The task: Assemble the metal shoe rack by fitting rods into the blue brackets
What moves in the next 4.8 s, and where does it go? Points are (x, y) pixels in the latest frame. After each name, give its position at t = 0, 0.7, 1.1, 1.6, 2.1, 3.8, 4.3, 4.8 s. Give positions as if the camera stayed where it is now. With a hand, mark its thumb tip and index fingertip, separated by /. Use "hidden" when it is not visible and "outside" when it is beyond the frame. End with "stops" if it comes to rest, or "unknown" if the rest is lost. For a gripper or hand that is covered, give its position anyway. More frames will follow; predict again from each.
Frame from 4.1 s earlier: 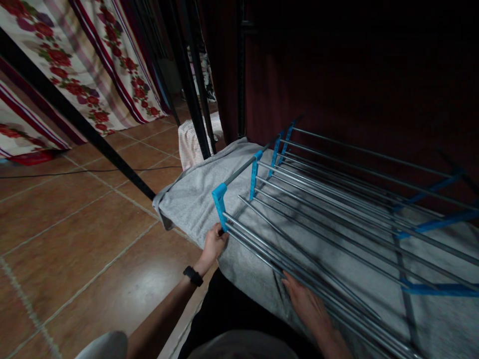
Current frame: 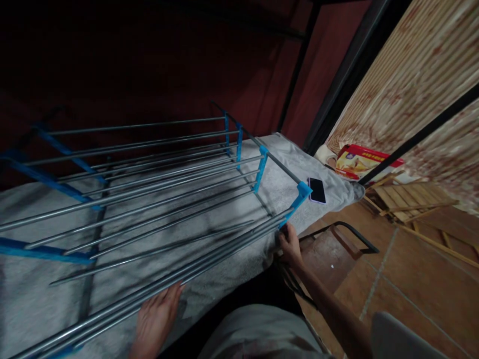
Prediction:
metal shoe rack with blue brackets: (180, 199) (193, 205) (188, 209) (177, 205) (182, 202) (187, 211) stops
left hand: (179, 292)/(181, 284) (189, 294)/(196, 281) (186, 297)/(197, 281) (184, 290)/(194, 281) (184, 289)/(192, 281) (190, 294)/(189, 292) (156, 300)/(167, 287) (146, 307)/(155, 288)

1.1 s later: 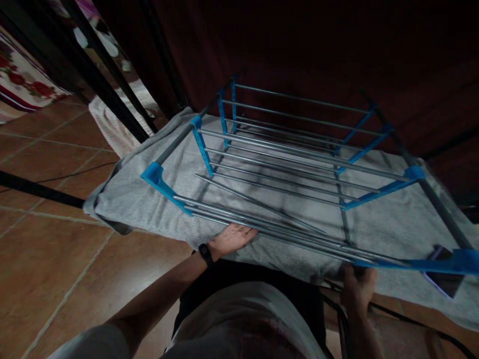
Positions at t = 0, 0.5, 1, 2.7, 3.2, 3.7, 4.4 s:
metal shoe rack with blue brackets: (281, 179) (274, 170) (278, 170) (280, 180) (281, 179) (280, 180) (278, 183)
left hand: (245, 237)/(256, 234) (246, 232)/(253, 232) (246, 231)/(250, 231) (250, 238)/(248, 236) (230, 222)/(237, 220) (224, 221)/(232, 214) (220, 221)/(227, 214)

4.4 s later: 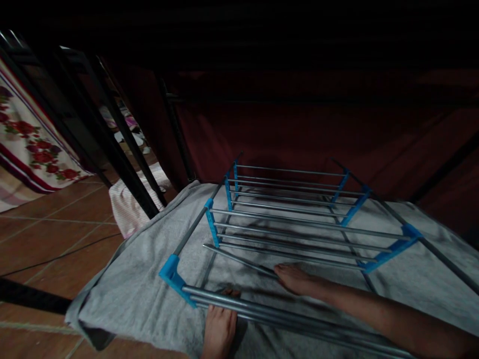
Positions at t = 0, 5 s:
left hand: (231, 309)/(239, 296) (239, 305)/(238, 319)
right hand: (277, 279)/(279, 278) (325, 324)/(338, 324)

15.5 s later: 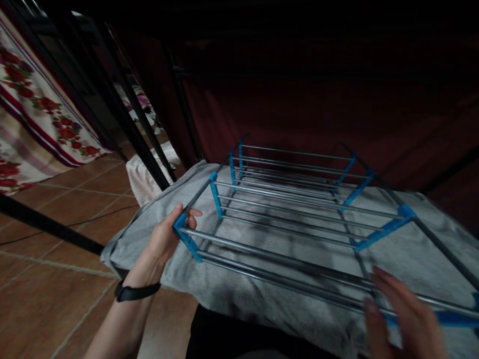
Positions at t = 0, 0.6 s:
right hand: (346, 304)/(345, 274) (266, 259)/(260, 252)

